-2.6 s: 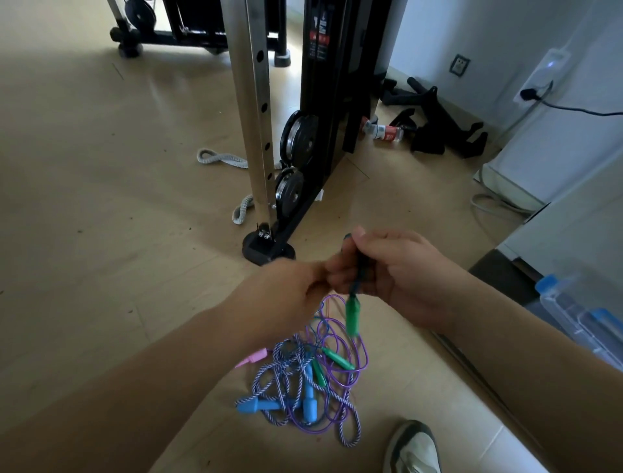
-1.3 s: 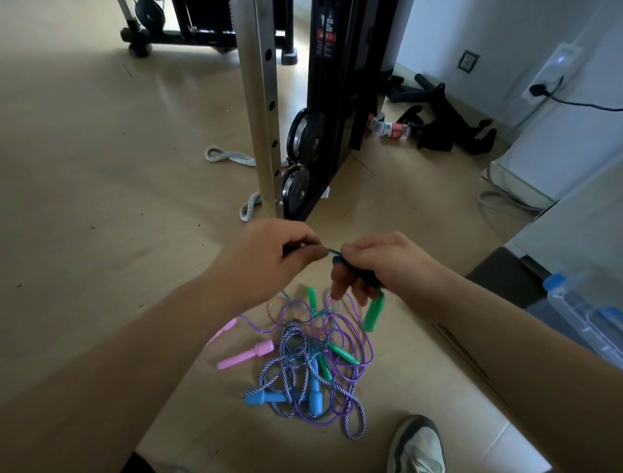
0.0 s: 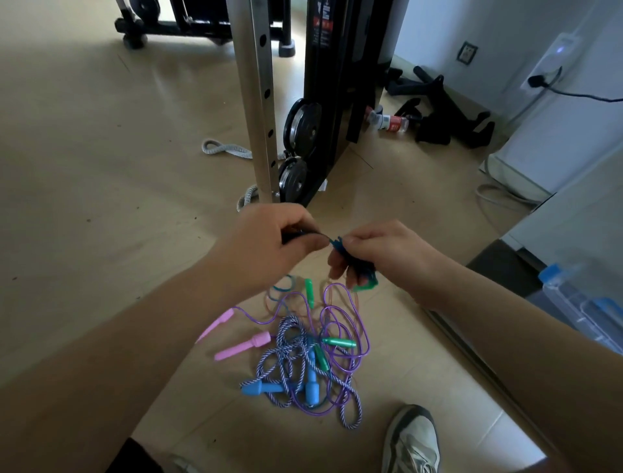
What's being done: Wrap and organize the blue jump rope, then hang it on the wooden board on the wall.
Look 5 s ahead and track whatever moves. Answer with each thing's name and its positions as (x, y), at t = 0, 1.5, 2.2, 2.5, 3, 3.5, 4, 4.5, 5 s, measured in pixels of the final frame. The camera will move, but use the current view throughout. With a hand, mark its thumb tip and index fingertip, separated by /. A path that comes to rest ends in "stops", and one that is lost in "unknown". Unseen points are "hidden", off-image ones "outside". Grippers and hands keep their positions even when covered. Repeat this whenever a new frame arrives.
blue jump rope with green handles: (354, 261) (343, 234) (356, 240) (352, 260) (360, 236) (352, 250) (347, 245) (365, 225) (363, 259)
left hand: (323, 237)/(321, 238) (348, 269)/(342, 280) (356, 295)/(345, 307) (307, 223)/(305, 228) (352, 302)/(330, 316) (310, 243)/(308, 258) (341, 250)/(341, 254) (348, 293)/(324, 311) (329, 237)/(328, 245)
right hand: (346, 241)/(337, 264) (346, 235)/(357, 261) (345, 221)/(344, 237) (341, 236)/(335, 261) (366, 213)/(348, 223) (345, 227)/(325, 250) (344, 225)/(348, 258) (377, 197)/(350, 213) (348, 230)/(338, 263)

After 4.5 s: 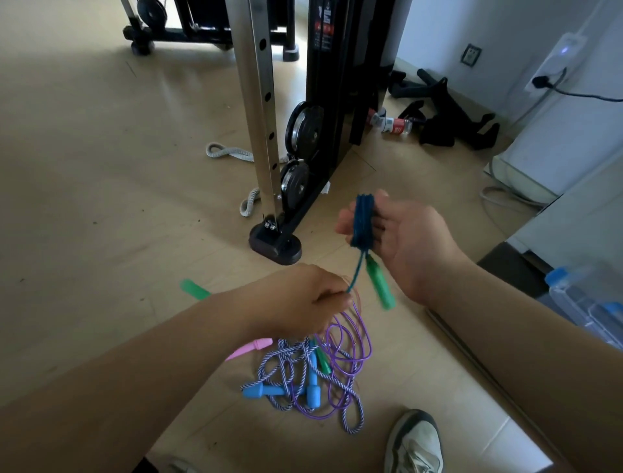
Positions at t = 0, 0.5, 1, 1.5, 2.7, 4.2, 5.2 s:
blue jump rope with green handles: (363, 226) (361, 260) (367, 234) (347, 263) (362, 254) (339, 254) (342, 256)
left hand: (346, 294)/(323, 312) (327, 237)/(326, 246) (358, 296)/(350, 308) (331, 257)/(326, 234) (337, 263)/(340, 244) (324, 274)/(345, 217) (321, 266)/(327, 251)
right hand: (375, 198)/(349, 214) (346, 230)/(336, 264) (366, 214)/(355, 224) (332, 277)/(347, 284) (367, 238)/(359, 243) (338, 237)/(333, 249) (337, 247)/(337, 241)

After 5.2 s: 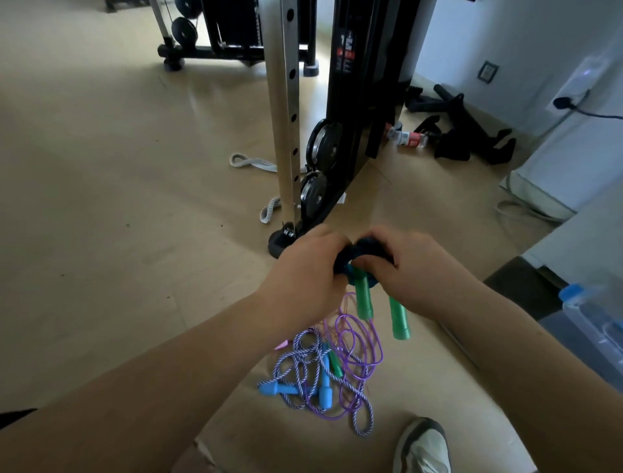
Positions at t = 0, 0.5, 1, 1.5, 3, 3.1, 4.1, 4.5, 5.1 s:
left hand: (341, 271)/(347, 258) (333, 260)/(363, 235) (343, 271)/(361, 223) (346, 264)/(353, 237) (334, 266)/(351, 254) (343, 272)/(357, 262) (370, 302)/(361, 261) (365, 297)/(358, 259) (374, 299)/(361, 263)
right hand: (357, 255)/(356, 249) (345, 253)/(341, 250) (363, 242)/(361, 256) (358, 271)/(353, 266) (369, 274)/(362, 265) (370, 262)/(367, 258) (369, 275)/(367, 240) (364, 277)/(355, 258) (372, 303)/(367, 270)

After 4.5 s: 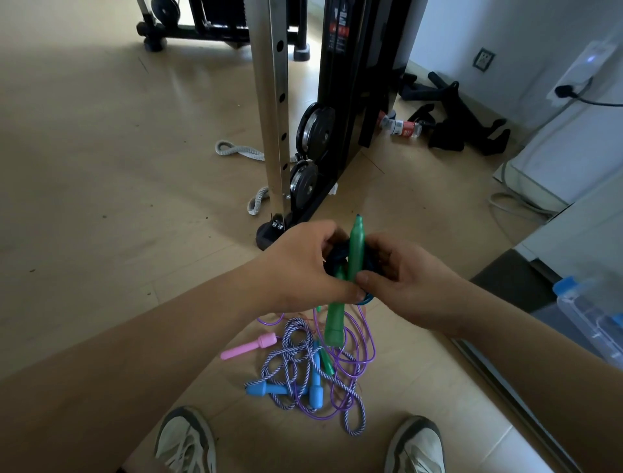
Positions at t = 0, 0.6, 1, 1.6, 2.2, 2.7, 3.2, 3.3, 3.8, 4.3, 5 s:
blue jump rope with green handles: (351, 265) (354, 272) (351, 269) (352, 273) (345, 284) (357, 280) (366, 293) (364, 295) (353, 282) (347, 252) (345, 260)
left hand: (359, 297)/(351, 255) (369, 301)/(354, 260) (363, 288)/(352, 250) (353, 281)/(345, 252) (340, 285)/(335, 273) (350, 299)/(352, 272) (346, 272)/(332, 249) (346, 276)/(335, 250) (373, 271)/(339, 275) (335, 250)/(342, 240) (347, 265)/(342, 251)
right hand: (358, 275)/(348, 254) (368, 306)/(361, 268) (364, 304)/(355, 266) (359, 292)/(355, 278) (337, 296)/(335, 275) (354, 294)/(341, 276) (357, 276)/(365, 268) (350, 287)/(354, 268) (347, 253)/(344, 259) (360, 241)/(366, 235) (336, 289)/(330, 259)

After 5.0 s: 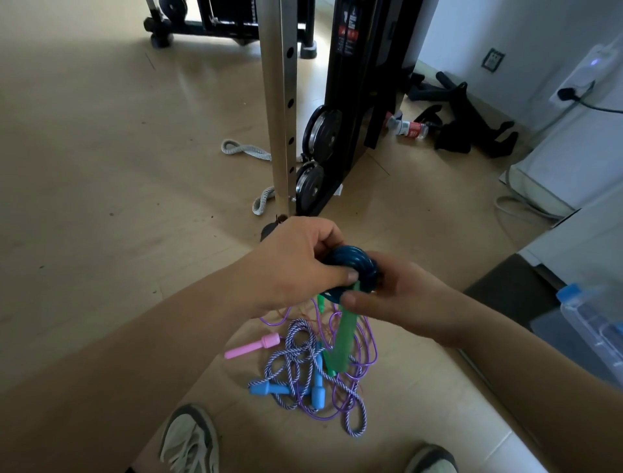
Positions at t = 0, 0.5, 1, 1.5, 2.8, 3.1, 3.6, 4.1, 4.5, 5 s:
blue jump rope with green handles: (350, 270) (374, 245) (499, 98) hidden outside outside outside outside outside outside
left hand: (353, 275)/(348, 261) (366, 249)/(369, 238) (492, 103)/(483, 102) unknown
right hand: (342, 299)/(336, 268) (377, 269)/(360, 256) (479, 143)/(467, 158) unknown

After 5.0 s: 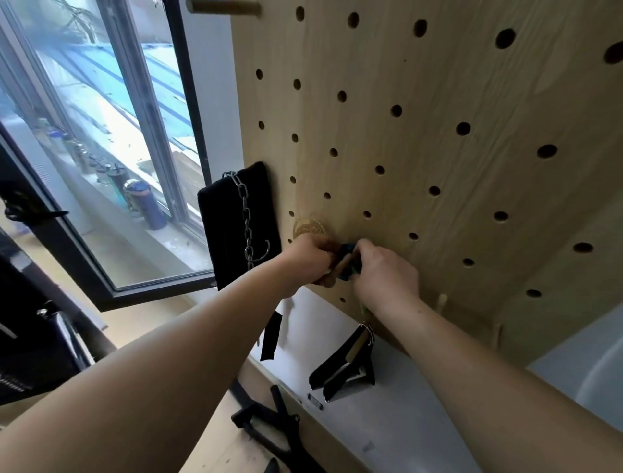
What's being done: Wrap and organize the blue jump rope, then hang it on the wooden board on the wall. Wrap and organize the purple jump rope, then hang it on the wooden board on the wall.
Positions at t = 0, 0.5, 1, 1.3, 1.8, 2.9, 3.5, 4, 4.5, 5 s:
blue jump rope with green handles: (349, 260) (336, 284) (319, 314) hidden hidden hidden hidden hidden hidden hidden
left hand: (329, 257)/(344, 253) (292, 290)/(305, 289) outside outside unknown
right hand: (354, 273)/(356, 253) (320, 282)/(316, 286) outside outside unknown

